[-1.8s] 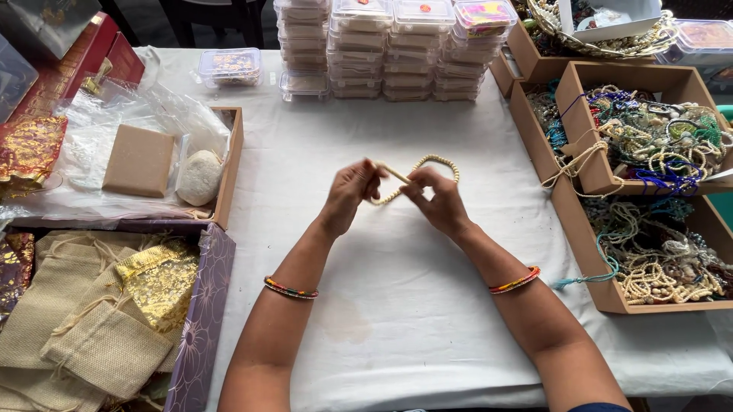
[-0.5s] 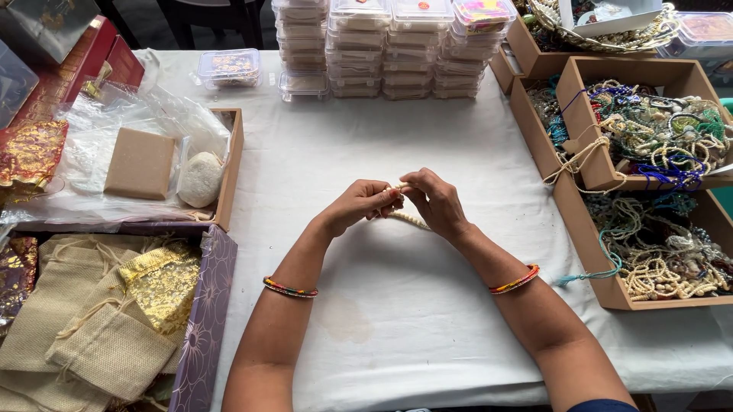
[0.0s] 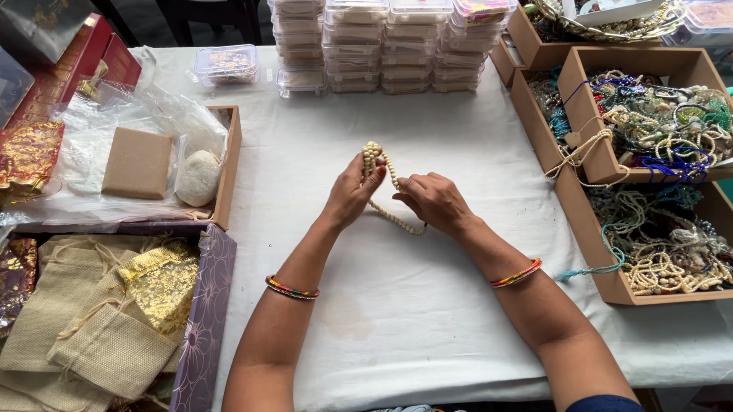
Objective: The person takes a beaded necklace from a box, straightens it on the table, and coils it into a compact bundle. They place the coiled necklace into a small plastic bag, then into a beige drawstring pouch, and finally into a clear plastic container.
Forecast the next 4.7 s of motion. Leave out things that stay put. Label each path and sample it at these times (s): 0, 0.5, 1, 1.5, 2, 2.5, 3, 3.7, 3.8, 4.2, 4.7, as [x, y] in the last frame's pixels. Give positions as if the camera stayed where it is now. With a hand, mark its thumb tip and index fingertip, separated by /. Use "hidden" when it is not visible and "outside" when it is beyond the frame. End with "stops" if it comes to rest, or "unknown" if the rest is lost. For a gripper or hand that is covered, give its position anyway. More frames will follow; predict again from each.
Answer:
cream beaded necklace: [381, 181] [370, 181] [382, 195] [374, 172] [381, 177] [383, 178] [373, 166] [380, 184] [383, 187] [391, 194] [392, 197]
left hand: [381, 166]/[382, 158] [360, 161]/[362, 139] [369, 190]/[365, 194] [371, 160]/[385, 157] [381, 188]/[370, 172] [397, 187]/[385, 194] [389, 179]/[386, 152] [378, 188]/[373, 186] [378, 193]/[374, 196] [393, 197]/[398, 193] [393, 205]/[400, 200]
right hand: [395, 197]/[400, 186] [394, 207]/[391, 191] [406, 192]/[404, 179] [395, 192]/[402, 183] [399, 205]/[388, 194] [406, 182]/[416, 162] [397, 188]/[397, 167] [393, 204]/[393, 194] [396, 195]/[399, 189] [402, 183]/[406, 179] [404, 181]/[401, 177]

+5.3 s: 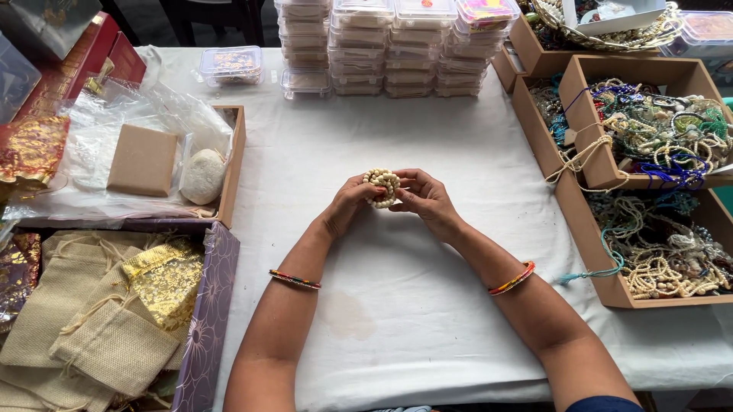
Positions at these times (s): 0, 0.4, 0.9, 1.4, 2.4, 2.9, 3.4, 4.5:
left hand: [381, 189]/[391, 182] [387, 192]/[396, 186] [393, 188]/[387, 159] [390, 194]/[391, 162] [380, 191]/[391, 166] [398, 181]/[395, 166] [387, 173]/[390, 168] [370, 171]/[384, 160]
right hand: [400, 190]/[393, 175] [403, 195]/[395, 173] [405, 189]/[403, 170] [402, 190]/[395, 171] [390, 200]/[387, 181] [397, 192]/[393, 170] [378, 213]/[390, 164] [383, 203]/[375, 175]

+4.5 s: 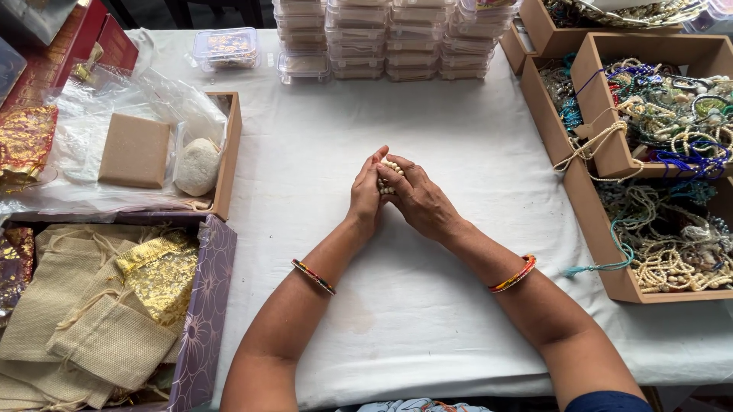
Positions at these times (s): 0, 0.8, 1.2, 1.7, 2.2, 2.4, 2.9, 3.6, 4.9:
left hand: [372, 161]/[386, 150] [360, 152]/[392, 152] [362, 152]/[389, 145] [362, 152]/[388, 145] [372, 152]/[387, 142] [368, 148]/[349, 128] [237, 139]/[191, 143] [227, 138]/[172, 130] [347, 176]/[346, 171]
right hand: [386, 195]/[377, 166] [385, 205]/[373, 171] [392, 192]/[385, 164] [391, 194]/[381, 167] [399, 188]/[380, 172] [394, 191]/[381, 173] [395, 198]/[385, 176] stops

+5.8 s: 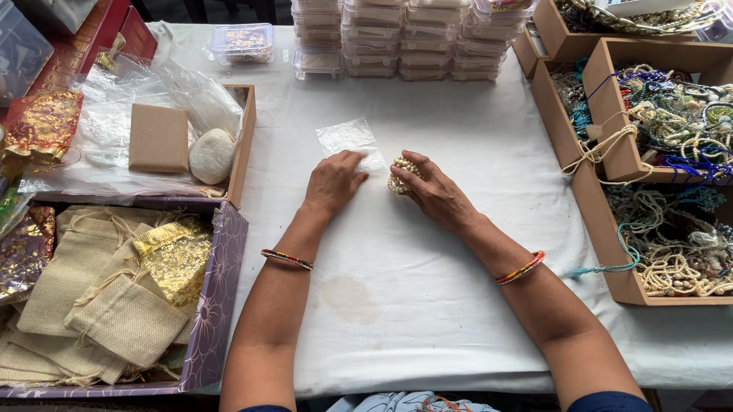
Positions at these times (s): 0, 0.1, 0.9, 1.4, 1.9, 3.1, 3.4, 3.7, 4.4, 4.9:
small clear plastic zip bag: [349, 145] [351, 146] [379, 158] [380, 160] [382, 158] [372, 151] [374, 145] [380, 155] [384, 154] [385, 151]
left hand: [367, 178]/[363, 144] [366, 176]/[364, 167] [381, 188]/[379, 167] [383, 191]/[381, 189] [383, 191]/[383, 189] [376, 174]/[385, 168] [374, 170]/[387, 164] [388, 185]/[389, 157] [387, 183]/[396, 158] [383, 180]/[389, 158]
right hand: [402, 192]/[390, 170] [401, 192]/[390, 169] [397, 189]/[389, 165] [417, 179]/[404, 165] [418, 177]/[406, 162] [400, 188]/[391, 164] [399, 189]/[391, 165] [398, 194]/[393, 166] [404, 189]/[402, 166] [392, 191]/[393, 167]

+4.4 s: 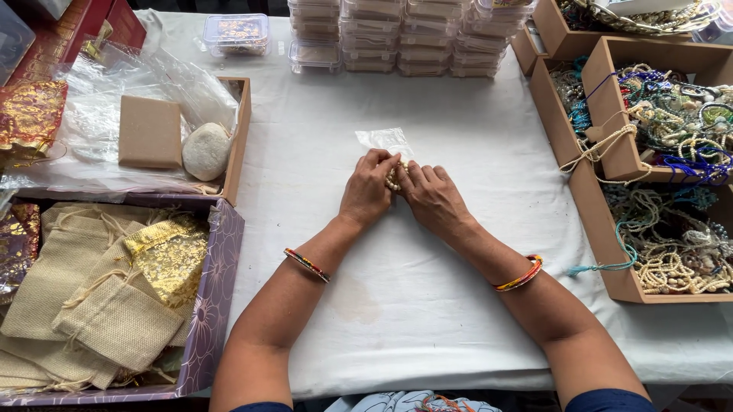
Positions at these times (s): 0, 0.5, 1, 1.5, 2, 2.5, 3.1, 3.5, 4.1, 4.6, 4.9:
cream beaded necklace: [396, 175] [392, 172] [398, 170] [407, 172] [403, 170] [394, 169] [400, 158] [396, 153] [394, 155] [405, 133] [410, 181]
small clear plastic zip bag: [384, 150] [386, 148] [384, 150] [395, 154] [394, 155] [395, 154] [397, 154] [393, 153] [390, 155] [405, 133] [407, 173]
left hand: [386, 180]/[396, 155] [383, 176]/[389, 154] [385, 176]/[394, 153] [388, 182]/[406, 168] [390, 181]/[403, 167] [377, 174]/[379, 167] [396, 185]/[391, 163] [389, 180]/[391, 173] [387, 169]/[387, 166] [364, 150]/[367, 126] [381, 161]/[373, 127]
right hand: [404, 186]/[402, 163] [392, 187]/[393, 164] [390, 180]/[396, 162] [395, 180]/[404, 160] [396, 186]/[402, 163] [396, 199]/[394, 158] [405, 176]/[413, 165] [409, 175]/[416, 155] [395, 187]/[403, 160] [423, 149]/[426, 147] [420, 159]/[420, 158]

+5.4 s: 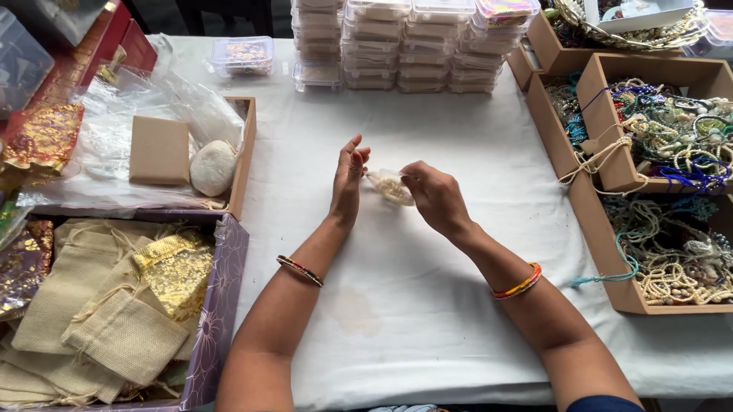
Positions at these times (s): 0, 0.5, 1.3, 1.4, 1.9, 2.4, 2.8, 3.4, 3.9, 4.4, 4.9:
cream beaded necklace: [394, 189] [391, 185] [389, 186] [392, 186] [399, 196] [398, 196] [393, 194] [395, 185] [386, 187] [377, 166] [368, 167]
small clear plastic zip bag: [392, 187] [394, 179] [392, 183] [395, 184] [399, 191] [399, 190] [394, 189] [395, 180] [390, 179] [378, 150] [373, 152]
left hand: [354, 154]/[357, 134] [383, 165]/[387, 170] [380, 167]/[387, 166] [381, 166]/[388, 168] [391, 173]/[387, 176] [386, 168]/[383, 166] [389, 168]/[383, 155] [384, 171]/[387, 161] [385, 170]/[378, 168] [360, 154]/[357, 150] [355, 152]/[351, 154]
right hand: [406, 172]/[406, 167] [420, 168]/[420, 159] [403, 182]/[405, 170] [404, 180]/[403, 178] [407, 180]/[408, 181] [406, 180]/[410, 184] [404, 181]/[405, 184] [405, 181]/[406, 181] [410, 174]/[414, 173] [436, 152]/[432, 154] [428, 161]/[426, 162]

